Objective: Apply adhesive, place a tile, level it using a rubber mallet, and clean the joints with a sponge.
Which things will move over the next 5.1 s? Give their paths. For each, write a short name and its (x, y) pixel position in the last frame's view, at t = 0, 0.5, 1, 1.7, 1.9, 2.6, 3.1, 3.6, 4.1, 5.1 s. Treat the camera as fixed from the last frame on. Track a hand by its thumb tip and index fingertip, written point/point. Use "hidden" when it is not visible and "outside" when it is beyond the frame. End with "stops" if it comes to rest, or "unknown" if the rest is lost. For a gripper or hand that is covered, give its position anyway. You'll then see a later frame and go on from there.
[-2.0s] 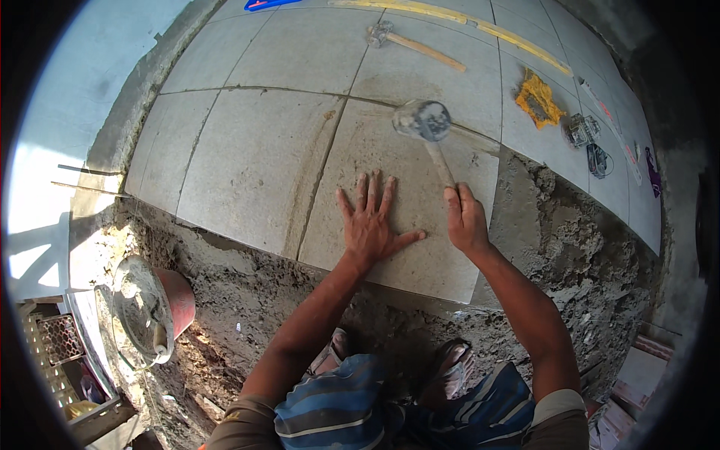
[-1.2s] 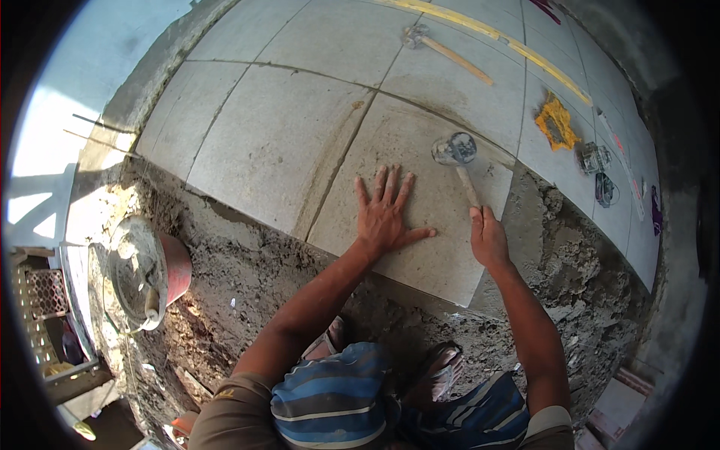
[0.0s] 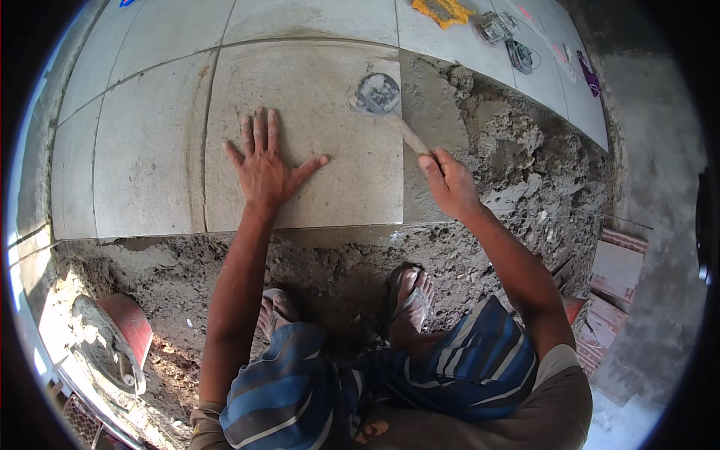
black rubber mallet with wooden handle: (394, 117) (354, 122) (305, 80) (273, 62) (273, 49) (202, 92) (171, 98) (217, 102) (327, 78) (317, 119)
left hand: (325, 161)/(272, 111) (321, 161)/(268, 111) (325, 162)/(270, 112) (314, 142)/(258, 101) unknown
right hand: (422, 159)/(429, 164) (386, 160)/(397, 164) (340, 117)/(352, 125) (313, 93)/(327, 99) (313, 89)/(325, 97) (260, 114)/(279, 111) (229, 117)/(247, 104) (278, 120)/(296, 113) (373, 109)/(385, 109) (366, 141)/(378, 125)

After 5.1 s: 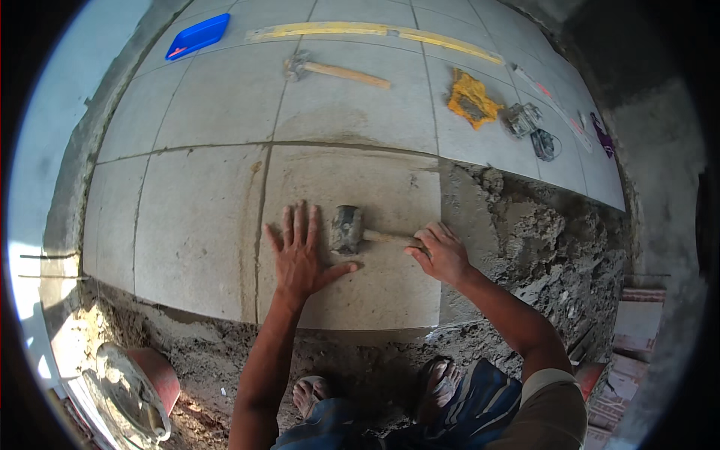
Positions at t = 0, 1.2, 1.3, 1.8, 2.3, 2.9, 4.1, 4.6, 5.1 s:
black rubber mallet with wooden handle: (370, 235) (172, 248) stops
mortar-stained yellow sponge: (472, 99) (472, 99) (472, 99) (472, 99) (456, 125) (420, 114) (425, 134) (329, 130) (284, 175)
left hand: (359, 269)/(317, 207) (351, 269)/(326, 227) (352, 275)/(323, 230) (352, 264)/(314, 222) (353, 264)/(315, 220) unknown
right hand: (410, 251)/(422, 236) (209, 234)/(212, 222) (245, 196)/(252, 176) (471, 121)/(480, 120) (482, 116)/(479, 124) (428, 131)/(431, 120) (423, 151)/(440, 136) (325, 143)/(339, 124) (268, 186)/(283, 166)

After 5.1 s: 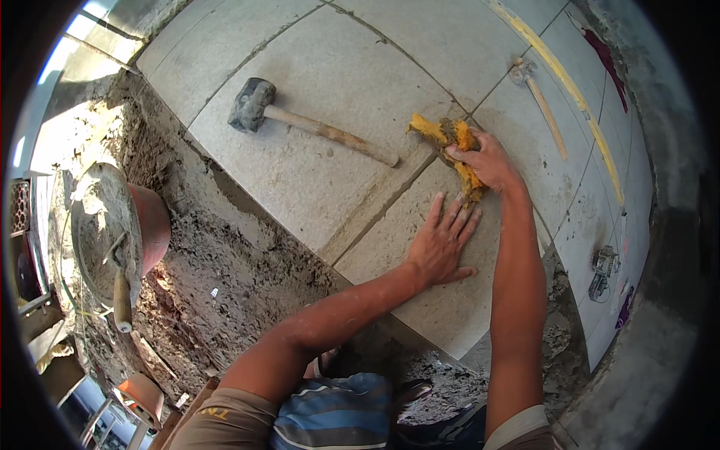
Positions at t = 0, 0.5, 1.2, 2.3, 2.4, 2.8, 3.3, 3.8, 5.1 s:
mortar-stained yellow sponge: (452, 147) (446, 170) (486, 149) (363, 282) (393, 267) (445, 270) (359, 320) (246, 330) (493, 101)
left hand: (477, 270)/(477, 210) (452, 271)/(444, 233) (412, 258)/(404, 199) (444, 274)/(447, 240) (448, 285)/(452, 255) (419, 294)/(422, 265) (306, 339)/(305, 322) (241, 356)/(209, 304) (482, 278)/(484, 225)
right hand: (444, 149)/(456, 138) (435, 179)/(443, 165) (477, 142)/(488, 128) (350, 286)/(352, 260) (398, 266)/(390, 248) (470, 265)/(454, 244) (401, 327)/(388, 314) (247, 351)/(255, 331) (497, 128)/(510, 107)

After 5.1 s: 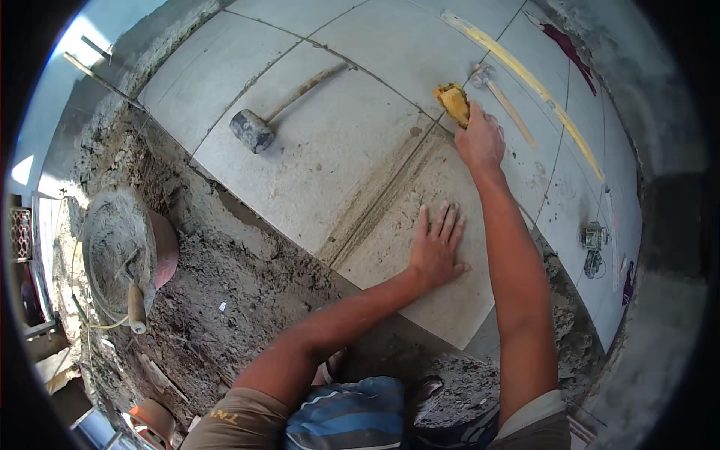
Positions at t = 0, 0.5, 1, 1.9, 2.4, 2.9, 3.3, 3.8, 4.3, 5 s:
mortar-stained yellow sponge: (453, 105) (357, 220) (435, 152) (396, 125) (555, 230) (507, 160) (450, 141) (553, 230) (465, 153) (369, 222)
left hand: (469, 265)/(463, 216) (473, 259)/(466, 209) (461, 252)/(463, 212) (459, 253)/(461, 214) (471, 254)/(457, 197) (472, 252)/(459, 198) (472, 252)/(458, 196) (471, 249)/(458, 196) (453, 259)/(439, 208) (456, 256)/(440, 208)
right hand: (460, 127)/(469, 107) (375, 232)/(364, 205) (419, 168)/(426, 158) (424, 144)/(411, 110) (556, 245)/(559, 227) (512, 172)/(518, 147) (453, 144)/(452, 147) (563, 239)/(559, 228) (469, 148)/(470, 134) (362, 242)/(383, 228)

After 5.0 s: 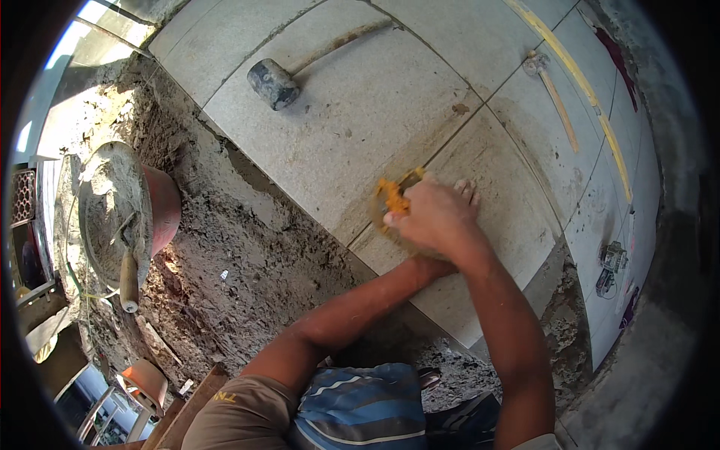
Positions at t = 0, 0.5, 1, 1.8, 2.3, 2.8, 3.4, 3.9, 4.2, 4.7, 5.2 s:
black rubber mallet with wooden handle: (304, 65) (304, 65) (304, 65) (304, 65) (304, 65) (475, 188) (519, 153) (511, 138) (432, 133) (447, 195) (463, 264)
mortar-stained yellow sponge: (396, 202) (504, 183) (503, 215) (493, 205) stops
left hand: (481, 252)/(473, 197) (466, 256)/(464, 204) (437, 228)/(435, 170) (400, 239)/(407, 201) (301, 90)/(266, 44) (461, 192)/(436, 115) (455, 222)/(441, 159) (438, 205)/(414, 140) (370, 144)/(349, 101) (374, 147)/(353, 102) (404, 211)/(404, 162)
right hand: (385, 223)/(410, 209) (504, 160)/(472, 162) (480, 235)/(500, 218) (475, 361)/(485, 353) (476, 267)/(510, 236) (501, 203)/(518, 171) (516, 181)/(523, 177) (514, 169)/(521, 158) (450, 172)/(458, 150) (458, 229)/(469, 204) (458, 284)/(469, 265)

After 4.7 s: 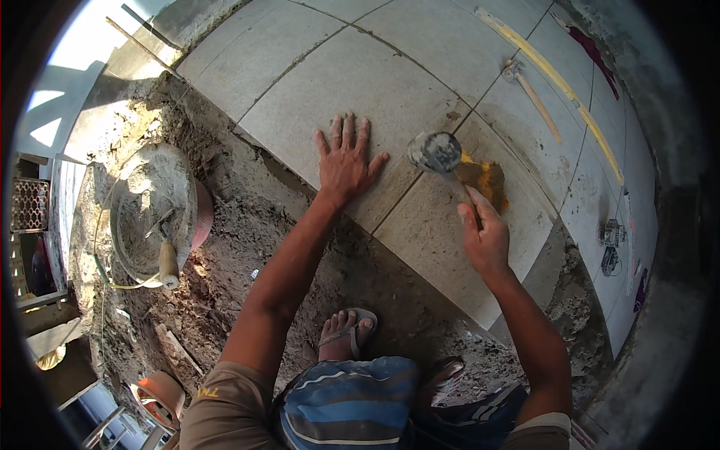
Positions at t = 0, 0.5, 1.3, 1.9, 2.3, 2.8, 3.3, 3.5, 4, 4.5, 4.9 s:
black rubber mallet with wooden handle: (450, 177) (472, 237) (483, 232) (465, 223) (455, 216) (416, 148) (401, 147) (414, 133) (375, 109) (360, 68) (361, 95)
left hand: (387, 154)/(367, 118) (417, 205)/(413, 164) (438, 242)/(429, 192) (443, 268)/(433, 216) (381, 166)/(361, 128) (386, 171)/(366, 129) (383, 169)/(358, 134) (365, 130)/(333, 100) (320, 95)/(279, 84) (311, 96)/(278, 86) (309, 98)/(273, 88)
right hand: (463, 208)/(469, 189) (470, 265)/(478, 248) (484, 257)/(489, 242) (472, 250)/(477, 237) (465, 245)/(468, 230) (441, 171)/(437, 149) (425, 167)/(420, 153) (440, 153)/(437, 147) (400, 118)/(400, 116) (374, 100)/(374, 80) (378, 120)/(383, 104)

